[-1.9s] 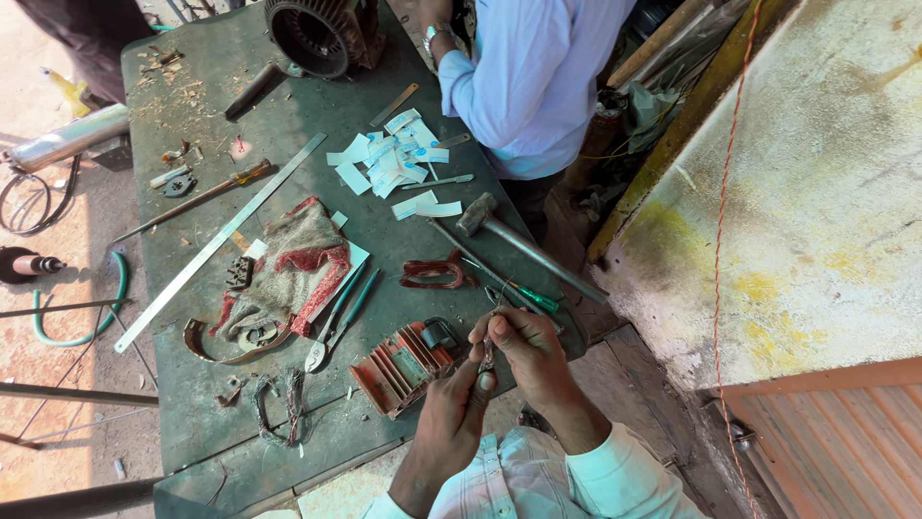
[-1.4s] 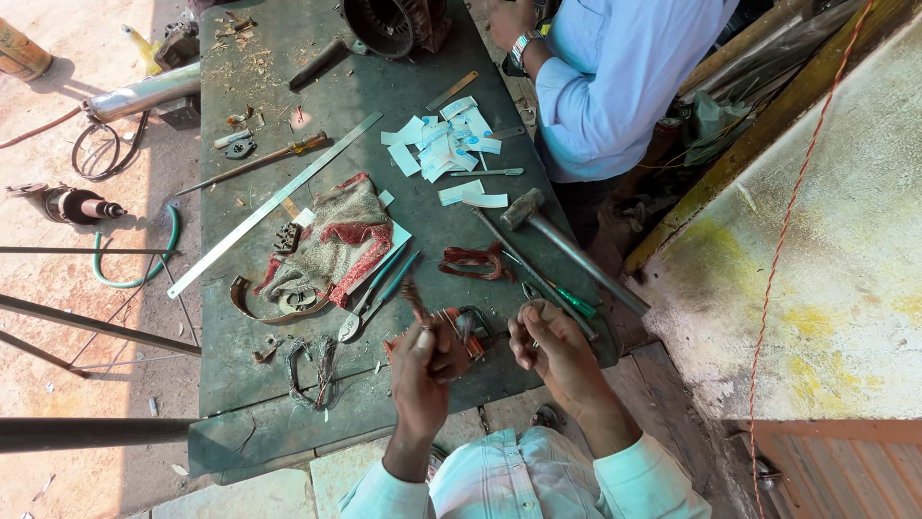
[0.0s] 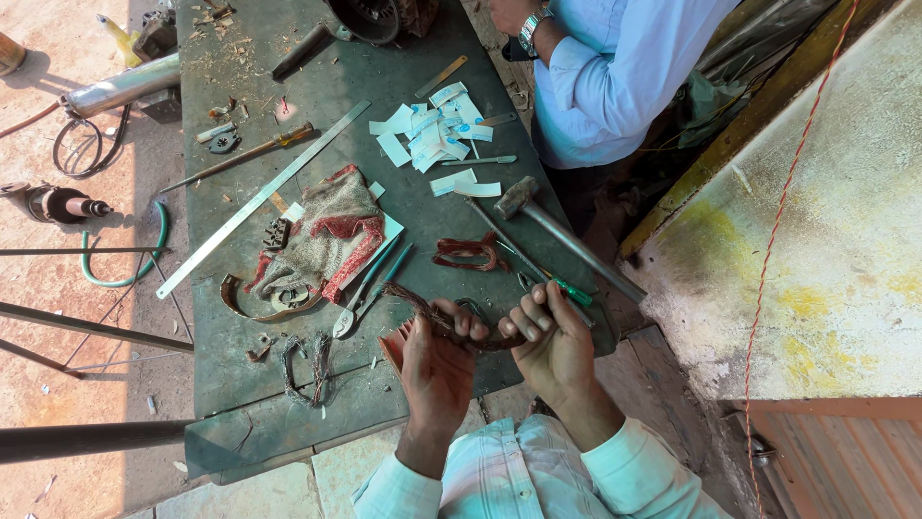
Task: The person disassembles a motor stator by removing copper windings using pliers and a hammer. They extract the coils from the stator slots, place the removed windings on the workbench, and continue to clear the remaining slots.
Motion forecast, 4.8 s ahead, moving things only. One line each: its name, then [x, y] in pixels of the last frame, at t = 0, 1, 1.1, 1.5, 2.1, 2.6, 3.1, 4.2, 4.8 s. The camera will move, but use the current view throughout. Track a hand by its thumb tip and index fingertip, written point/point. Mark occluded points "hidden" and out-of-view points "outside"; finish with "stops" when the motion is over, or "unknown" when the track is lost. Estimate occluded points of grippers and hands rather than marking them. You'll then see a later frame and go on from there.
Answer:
copper winding bundle: [454, 330] [500, 305] [492, 305] [465, 314] [247, 403] [302, 352] [292, 351] [471, 241] [484, 259]
U-shaped dark wire bundle: [310, 372] [310, 372] [310, 372] [310, 372] [310, 372] [310, 372] [310, 368] [487, 253] [500, 273]
left hand: [416, 320]/[448, 311] [497, 335]/[519, 322] [487, 334]/[512, 322] [493, 344]/[509, 320] [274, 397]/[291, 383] [328, 370]/[310, 367] [317, 376]/[299, 370] [458, 257]/[447, 243] [378, 105]/[363, 81]
right hand: [560, 282]/[544, 302] [514, 305]/[507, 310] [504, 310]/[499, 307] [469, 339]/[468, 334] [473, 325]/[479, 289] [526, 351]/[528, 334] [552, 358]/[552, 345] [720, 345]/[712, 341] [703, 325]/[697, 319]

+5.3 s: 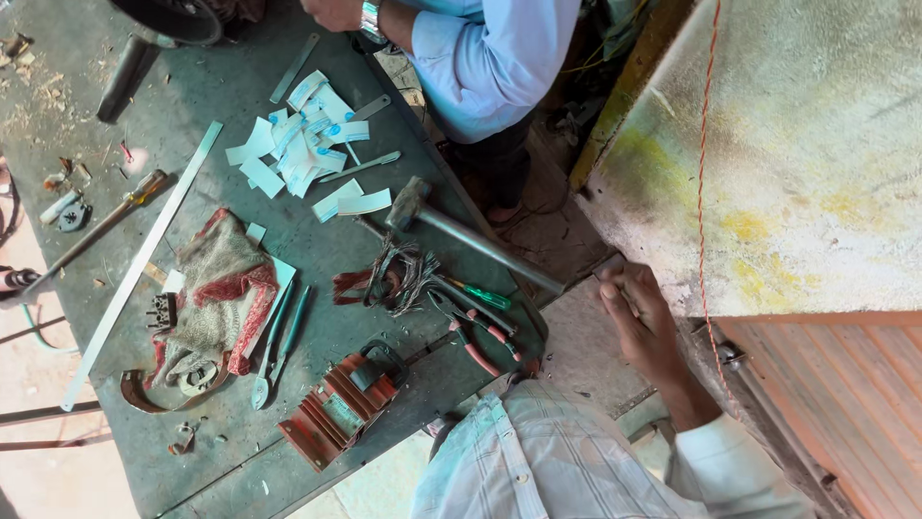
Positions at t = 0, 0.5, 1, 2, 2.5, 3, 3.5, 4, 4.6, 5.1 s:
red finned motor stator: [341, 407] [341, 407] [341, 407] [341, 407] [341, 407] [341, 407] [341, 407] [400, 382] [388, 377] [389, 363]
left hand: [120, 223]/[101, 186] [153, 442]/[140, 414] [305, 435]/[306, 410] [385, 435]/[340, 373] [242, 420]/[262, 395] [330, 439]/[303, 432] [342, 400]/[336, 404] [377, 353]/[371, 366] [357, 428]/[350, 410] [368, 420]/[337, 397]
right hand: [606, 290]/[597, 295] [632, 350]/[624, 331] [517, 408]/[526, 409] [577, 439]/[581, 428] [666, 376]/[677, 379] [623, 338]/[624, 322] [575, 349]/[575, 333] [595, 374]/[595, 357] [578, 377]/[578, 357] [564, 384]/[565, 365]

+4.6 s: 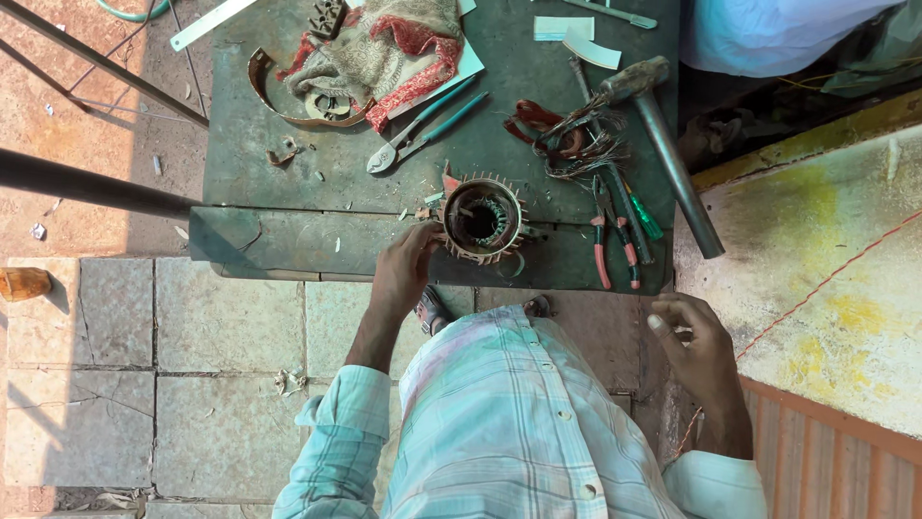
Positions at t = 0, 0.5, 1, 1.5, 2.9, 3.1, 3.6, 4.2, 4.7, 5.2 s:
red finned motor stator: [481, 219] [480, 212] [458, 226] stops
red and black handled pliers: [611, 229] [611, 229] [611, 229] [611, 229] [611, 229] [611, 229] [567, 228] [591, 228] [578, 241] [517, 275]
left hand: [435, 242]/[439, 222] [453, 241]/[441, 201] [478, 205]/[468, 190] [441, 224]/[449, 208] [422, 211]/[417, 197] [421, 217]/[415, 205] [433, 226]/[425, 212] [447, 236]/[438, 220] [435, 233]/[431, 217] [405, 217]/[405, 205]
right hand: [652, 318]/[657, 304] [631, 318]/[636, 306] [624, 337]/[633, 322] [606, 339]/[613, 330] [561, 307]/[572, 300] [557, 285]/[572, 272] [552, 259]/[584, 221] [573, 267]/[601, 217] [576, 253]/[601, 230] [485, 286]/[523, 263]

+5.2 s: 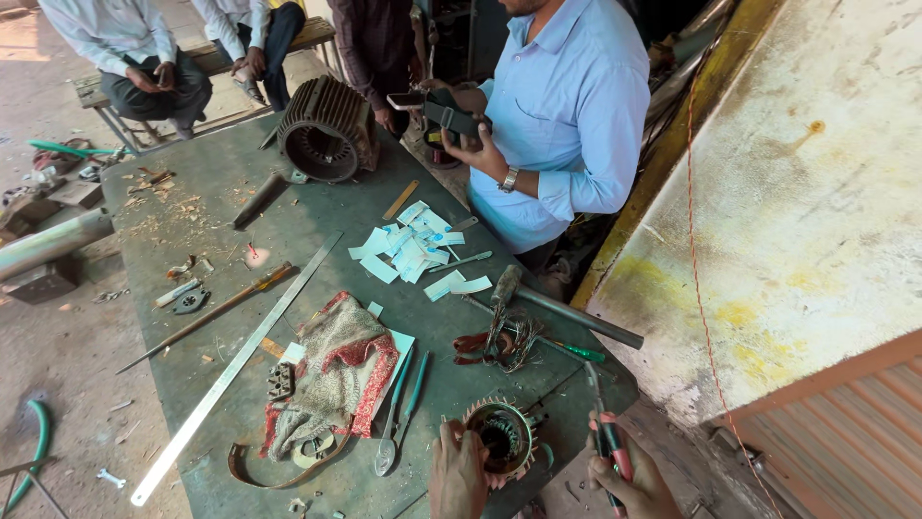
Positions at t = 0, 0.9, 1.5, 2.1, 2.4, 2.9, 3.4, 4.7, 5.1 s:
red finned motor stator: [497, 440] [497, 440] [497, 440] [535, 410] [538, 401] [540, 400] [540, 401] [526, 421] [526, 425]
red and black handled pliers: [606, 430] [616, 431] [592, 456] [567, 453] [566, 441] [564, 420] [563, 408] [550, 458] [559, 472]
left hand: [484, 455]/[477, 444] [508, 456]/[492, 445] [511, 454]/[504, 434] [529, 456]/[491, 419] [530, 451]/[495, 413] [529, 449]/[494, 409] [529, 447]/[494, 409] [499, 429]/[477, 400] [496, 418]/[486, 396]
right hand: [594, 458]/[594, 418] [612, 453]/[597, 418] [587, 476]/[575, 468] [582, 478]/[574, 457] [583, 443]/[576, 449] [580, 415]/[576, 423] [575, 403]/[577, 414] [570, 489]/[578, 459] [565, 499]/[568, 460]

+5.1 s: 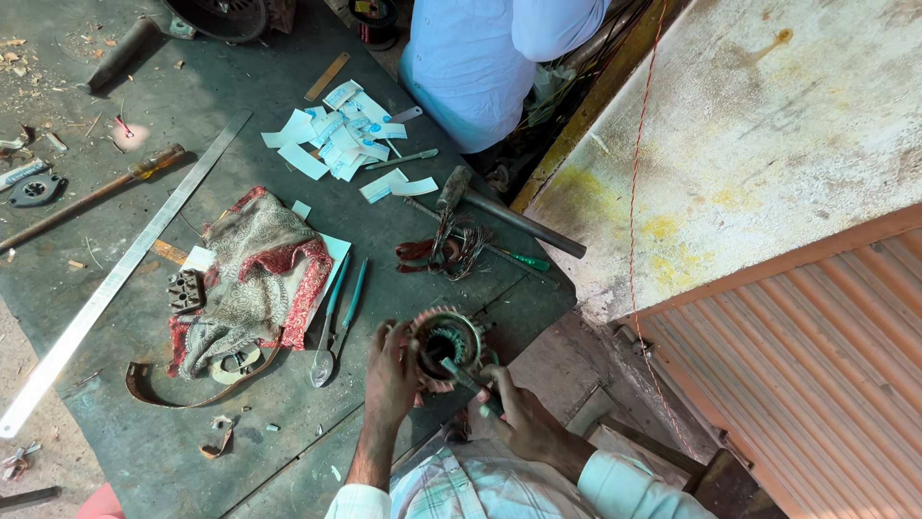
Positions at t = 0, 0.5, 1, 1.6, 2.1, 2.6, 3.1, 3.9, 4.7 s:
red and black handled pliers: [477, 388] [504, 371] [479, 363] [474, 360] [447, 376] [477, 390] [481, 408] [490, 397] [489, 396]
left hand: [414, 342]/[404, 321] [417, 338]/[410, 321] [424, 334]/[415, 317] [425, 338]/[418, 321] [407, 346]/[401, 328] [403, 347]/[393, 326] [462, 374]/[468, 357] [419, 374]/[416, 358] [422, 366]/[404, 354]
right hand: [481, 410]/[484, 375] [509, 393]/[505, 370] [511, 388]/[492, 343] [503, 374]/[494, 338] [465, 411]/[454, 344] [470, 413]/[463, 409] [486, 425]/[475, 424] [494, 418]/[487, 414] [495, 420]/[492, 413]

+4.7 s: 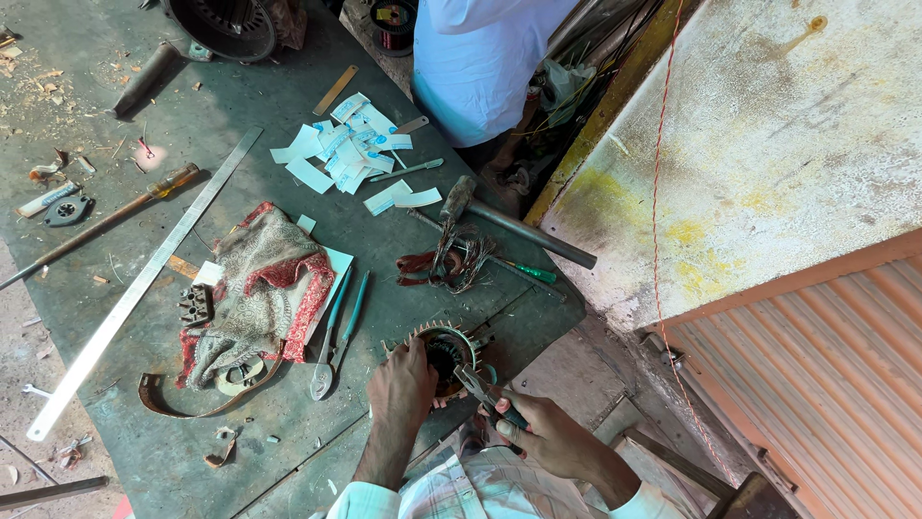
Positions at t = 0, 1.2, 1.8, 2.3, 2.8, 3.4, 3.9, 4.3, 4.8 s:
red and black handled pliers: [491, 401] [507, 400] [505, 397] [506, 397] [509, 390] [516, 385] [506, 398] [488, 378] [486, 374]
left hand: [431, 367]/[414, 355] [424, 359]/[417, 353] [425, 366]/[427, 365] [441, 368]/[429, 349] [464, 379]/[446, 374] [437, 333]/[444, 322] [412, 318]/[398, 310] [418, 335]/[410, 321] [419, 334]/[412, 319]
right hand: [496, 425]/[494, 418] [511, 420]/[512, 420] [512, 416]/[505, 414] [512, 417]/[506, 409] [515, 410]/[500, 403] [523, 398]/[508, 396] [512, 420]/[501, 415] [496, 392]/[491, 393] [493, 380]/[482, 375]

